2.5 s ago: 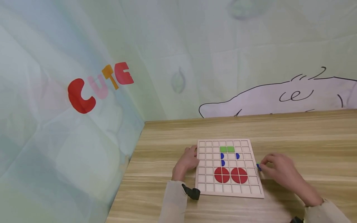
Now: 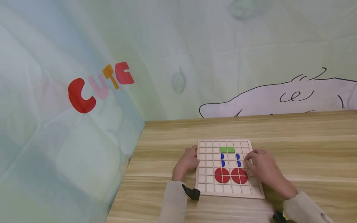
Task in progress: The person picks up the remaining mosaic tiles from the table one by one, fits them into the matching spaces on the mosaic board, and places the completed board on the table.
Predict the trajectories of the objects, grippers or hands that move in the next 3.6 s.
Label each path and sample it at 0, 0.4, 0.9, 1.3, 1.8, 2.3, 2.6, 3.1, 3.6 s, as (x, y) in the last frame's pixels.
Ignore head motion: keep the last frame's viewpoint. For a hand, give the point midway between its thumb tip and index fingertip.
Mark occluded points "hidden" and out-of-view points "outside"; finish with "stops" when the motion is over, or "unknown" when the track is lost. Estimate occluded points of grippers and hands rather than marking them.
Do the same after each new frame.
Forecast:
green square tile: (261, 167) (261, 167) (261, 167) (262, 167) (262, 165) (248, 151) (243, 149) (239, 149) (238, 149)
right hand: (238, 160) (251, 157) (253, 168) (254, 168) (254, 165) (242, 152) (237, 149) (233, 149) (232, 149)

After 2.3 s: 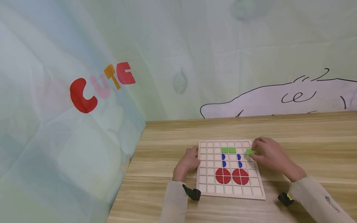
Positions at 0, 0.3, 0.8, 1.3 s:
green square tile: (249, 152) (244, 149) (240, 150) (239, 150)
right hand: (243, 153) (238, 150) (234, 150) (233, 150)

